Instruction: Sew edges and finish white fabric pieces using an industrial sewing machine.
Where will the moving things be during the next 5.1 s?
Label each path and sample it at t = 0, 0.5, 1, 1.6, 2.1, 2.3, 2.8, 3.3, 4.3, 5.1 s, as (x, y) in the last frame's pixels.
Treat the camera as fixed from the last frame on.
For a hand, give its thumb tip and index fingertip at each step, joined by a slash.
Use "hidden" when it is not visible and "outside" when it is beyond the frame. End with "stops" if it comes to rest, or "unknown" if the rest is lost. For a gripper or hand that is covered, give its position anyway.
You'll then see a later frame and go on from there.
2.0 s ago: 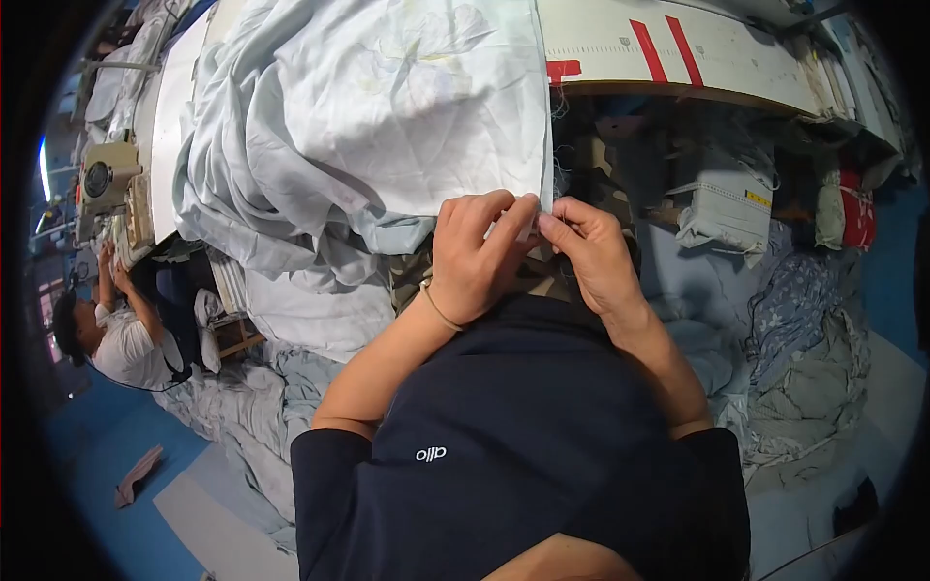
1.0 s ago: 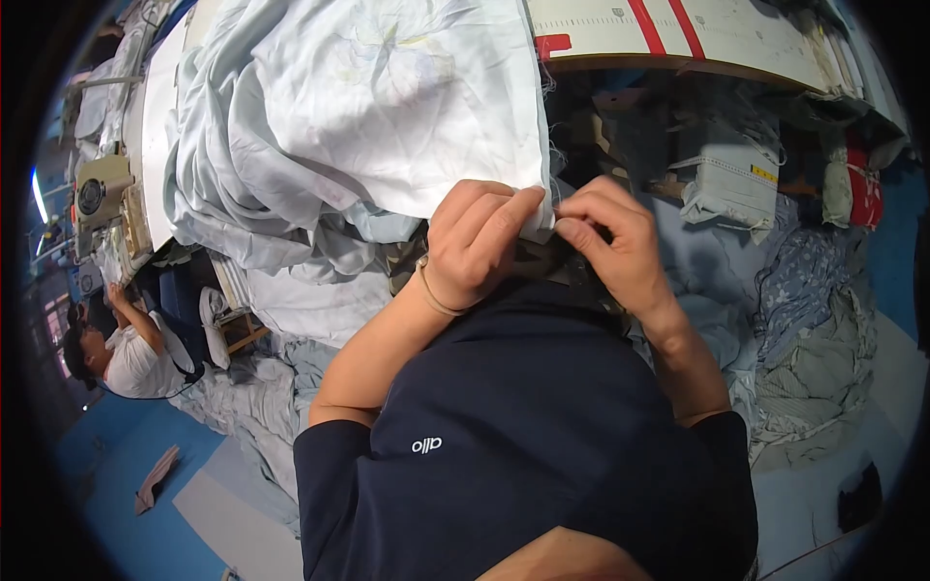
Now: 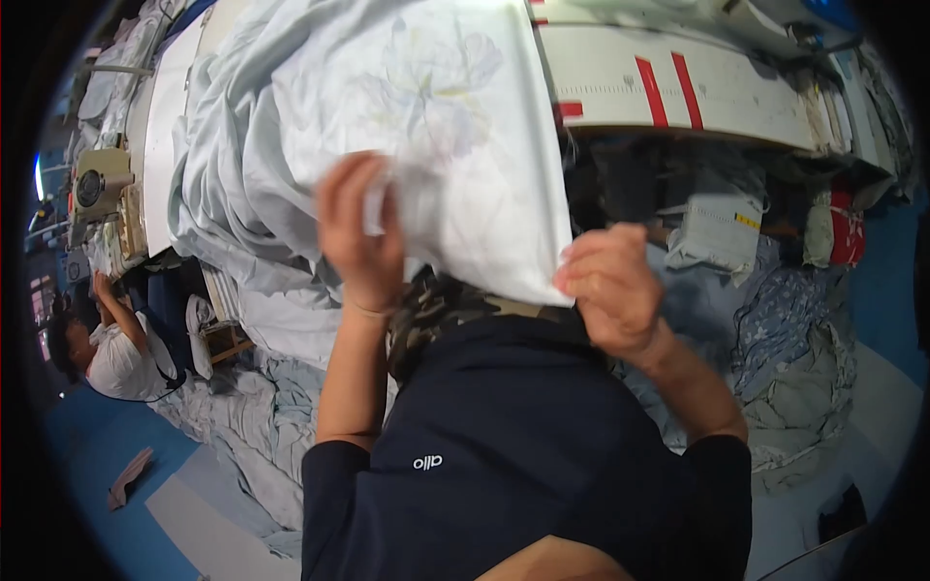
white floral fabric sheet: (385, 145) (390, 129) (388, 103) (386, 71) (364, 47) (351, 65) (350, 63) (336, 58) (332, 49) (332, 49)
narrow white fabric ribbon: hidden hidden hidden hidden hidden hidden hidden hidden (546, 15) (470, 32)
left hand: (381, 189)/(378, 161) (313, 122)/(309, 121) (334, 44)/(333, 36) outside outside (497, 44)/outside (492, 56)/(507, 7) (481, 48)/(499, 3) outside/(449, 12) (434, 24)/(428, 41)
right hand: (581, 284)/(570, 285) (563, 273)/(564, 269) (581, 181)/(570, 175) (559, 72)/(546, 62) (547, 26)/(528, 19) (543, 29)/(522, 11) (533, 26)/(532, 11) outside (630, 43)/(627, 36) (494, 35)/(474, 29)

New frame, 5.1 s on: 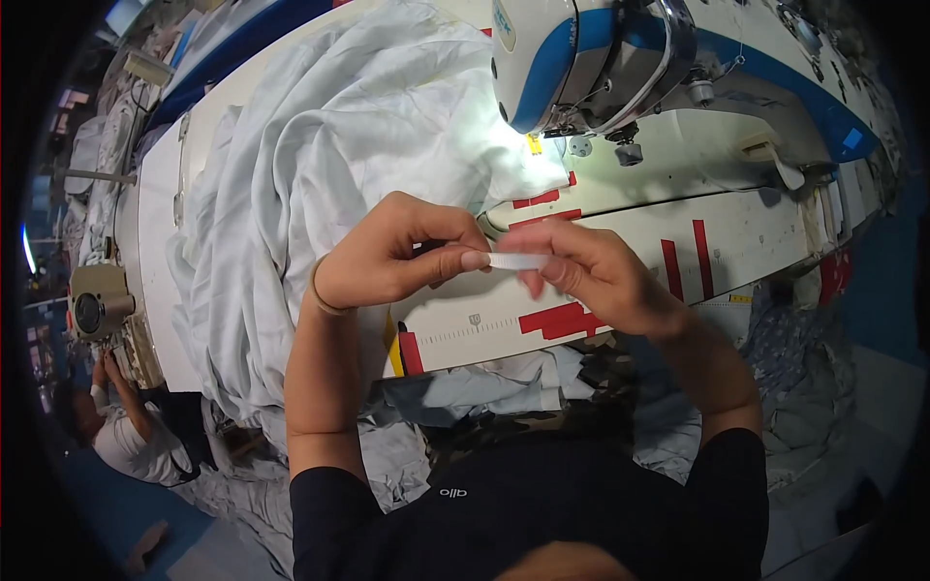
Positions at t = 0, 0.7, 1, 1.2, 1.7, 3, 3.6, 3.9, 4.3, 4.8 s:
white floral fabric sheet: (334, 174) (334, 207) (335, 206) (334, 204) (319, 201) (328, 211) (332, 204) (330, 205) (330, 203) (318, 190)
narrow white fabric ribbon: (516, 261) (488, 167) (478, 175) (478, 172) (471, 168) (475, 157) (476, 150) (477, 148) (478, 146) (494, 176)
left hand: (481, 260)/(473, 271) (539, 244)/(545, 179) (546, 249)/(545, 178) (545, 245)/(543, 176) (537, 243)/(545, 175) (554, 249)/(544, 169) (552, 243)/(539, 165) (554, 242)/(540, 164) (551, 242)/(542, 161) (502, 177)/(501, 129)
right hand: (542, 266)/(515, 242) (583, 171)/(574, 153) (586, 178)/(579, 153) (581, 163)/(585, 135) (657, 113)/(672, 96) (603, 140)/(609, 120) (607, 139)/(637, 111) (615, 135)/(634, 105) (620, 119)/(642, 82) (640, 170)/(631, 146)

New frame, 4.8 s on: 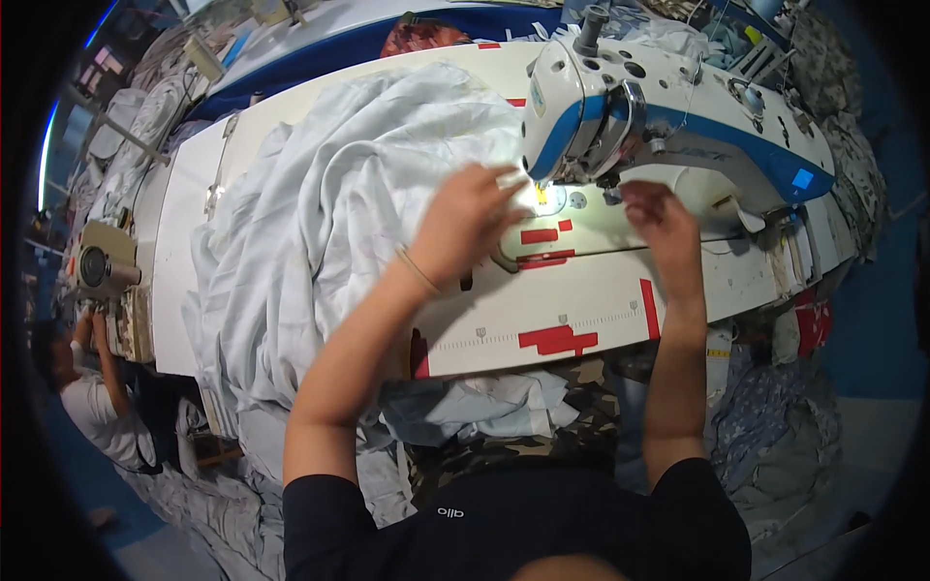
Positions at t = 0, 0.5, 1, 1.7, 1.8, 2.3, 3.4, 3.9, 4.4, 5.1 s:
white floral fabric sheet: (341, 218) (382, 328) (404, 352) (427, 363) (422, 351) (431, 352) (442, 270) (427, 254) (399, 293) (392, 312)
narrow white fabric ribbon: (508, 219) (521, 248) (525, 243) (536, 269) (536, 269) hidden (501, 157) (481, 119) hidden hidden
left hand: (515, 219)/(519, 180) (328, 372)/(309, 321) (328, 273)/(313, 236) (362, 304)/(374, 275) (503, 413)/(538, 396) (511, 423)/(525, 411) (368, 193)/(363, 191) (365, 143)/(358, 143) (305, 347)/(290, 338) (277, 220)/(269, 201)
right hand: (624, 219)/(618, 200) (501, 425)/(485, 386) (521, 433)/(502, 415) (545, 457)/(541, 455) (547, 466)/(543, 464) (564, 413)/(554, 412) (584, 325)/(572, 319) (571, 244)/(560, 242) (482, 414)/(480, 387) (578, 469)/(571, 457)

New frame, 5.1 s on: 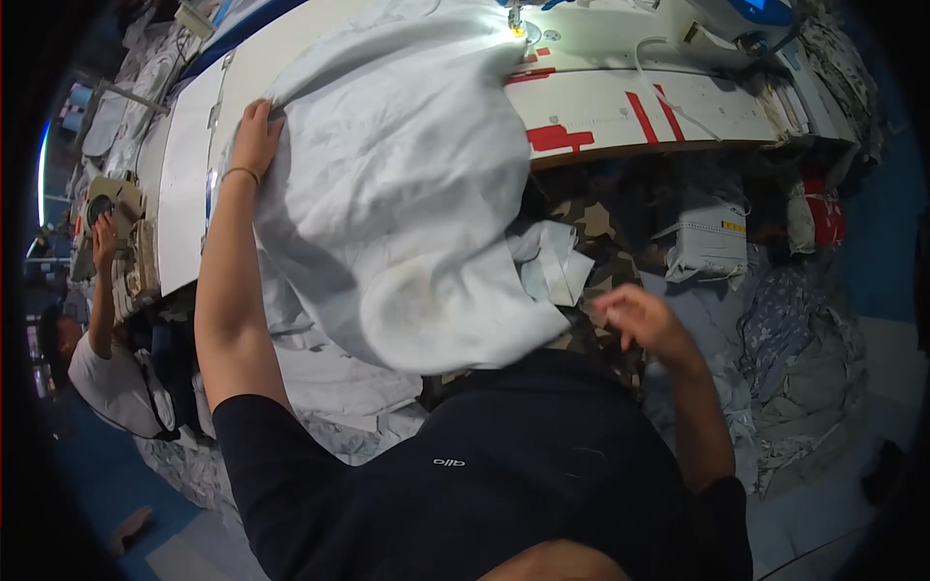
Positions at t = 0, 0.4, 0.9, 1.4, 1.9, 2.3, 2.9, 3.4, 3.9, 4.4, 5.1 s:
white floral fabric sheet: (392, 189) (388, 200) (416, 205) (420, 207) (421, 138) (427, 101) (429, 111) (430, 132) (425, 127) (403, 137) (405, 155)
narrow white fabric ribbon: hidden hidden hidden hidden (435, 3) outside hidden hidden hidden hidden hidden
narrow white fabric ribbon: (647, 80) (647, 80) (647, 80) (647, 80) (647, 80) (647, 80) (647, 80) (620, 76) (596, 73) hidden hidden
left hand: (276, 115)/(268, 100) (311, 193)/(301, 192) (310, 193)/(311, 190) (568, 299)/(582, 287) (368, 161)/(367, 151) (377, 96)/(375, 92) (365, 41)/(363, 40) (357, 26)/(356, 23) (344, 46)/(341, 35) (324, 215)/(303, 194) (289, 126)/(271, 126)
right hand: (603, 313)/(593, 303) (499, 231)/(487, 215) (563, 297)/(556, 286) (609, 281)/(602, 260) (587, 268)/(574, 265) (585, 212)/(578, 211) (565, 112)/(550, 110) (580, 73)/(575, 60) outside (609, 6)/outside (516, 339)/(485, 278)

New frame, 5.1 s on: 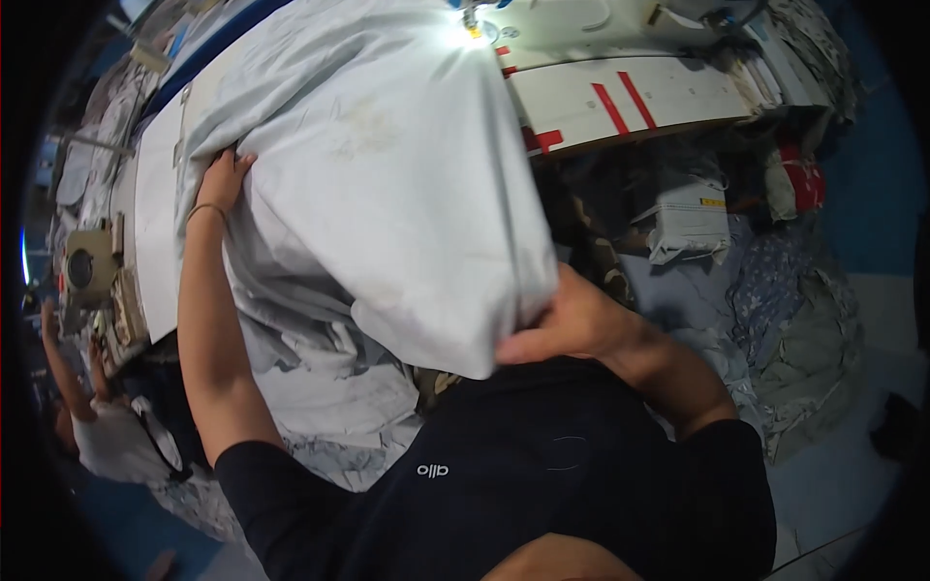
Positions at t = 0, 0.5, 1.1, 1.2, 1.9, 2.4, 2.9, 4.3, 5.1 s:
white floral fabric sheet: (371, 174) (358, 214) (380, 227) (383, 224) (390, 209) (370, 132) (378, 108) (365, 206) (362, 205)
left hand: (253, 155)/(236, 156) (293, 181)/(281, 177) (282, 218)/(278, 221) (295, 214)/(295, 209) (527, 302)/(551, 283) (338, 167)/(335, 160) (331, 84)/(329, 79) (172, 123)/(169, 125) (291, 222)/(283, 223)
right hand: (503, 354)/(465, 295) (516, 206)/(515, 182) (543, 305)/(529, 286) (549, 312)/(536, 294) (561, 260)/(549, 256) (560, 245)/(552, 247) (545, 163)/(534, 164) (570, 302)/(504, 233) (501, 254)/(488, 239)

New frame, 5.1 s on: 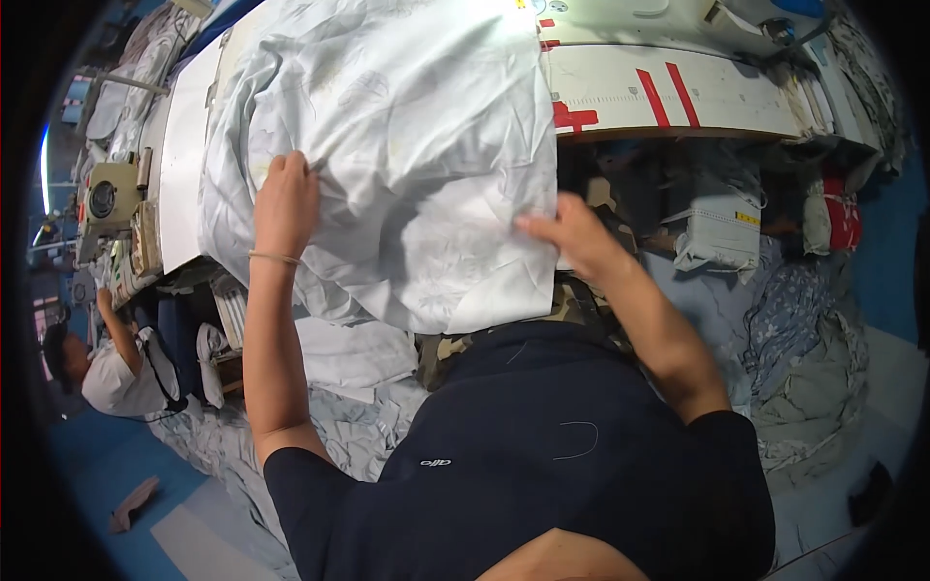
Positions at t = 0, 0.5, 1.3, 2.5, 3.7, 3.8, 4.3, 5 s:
white floral fabric sheet: (385, 160) (409, 165) (401, 183) (413, 71) (361, 130) (359, 150) (410, 143) (392, 165)
left hand: (312, 169)/(304, 169) (286, 163)/(283, 164) (553, 306)/(564, 293) (366, 36)/(360, 34) (257, 170)/(256, 166) (213, 90)/(210, 88) (236, 87)/(233, 79) (307, 142)/(303, 116)
right hand: (519, 229)/(509, 212) (561, 284)/(547, 260) (597, 261)/(587, 242) (576, 135)/(563, 133) (476, 217)/(462, 195) (542, 282)/(504, 220) (693, 287)/(701, 265) (529, 283)/(518, 267)

